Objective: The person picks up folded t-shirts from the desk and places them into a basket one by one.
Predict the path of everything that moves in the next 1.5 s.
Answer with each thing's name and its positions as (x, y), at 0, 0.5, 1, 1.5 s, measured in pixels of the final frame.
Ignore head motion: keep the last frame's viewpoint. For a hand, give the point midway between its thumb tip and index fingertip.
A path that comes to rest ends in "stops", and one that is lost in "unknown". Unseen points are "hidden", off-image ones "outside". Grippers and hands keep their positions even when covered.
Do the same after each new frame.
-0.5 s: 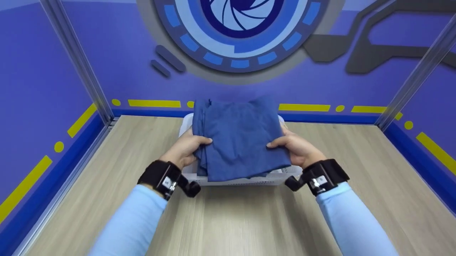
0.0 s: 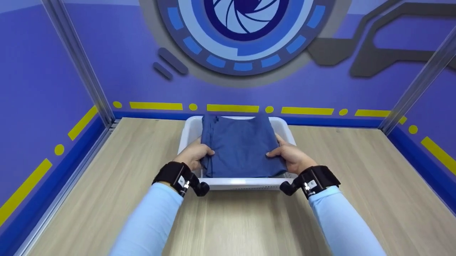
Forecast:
right hand: (270, 147) (272, 151) (270, 164) unknown

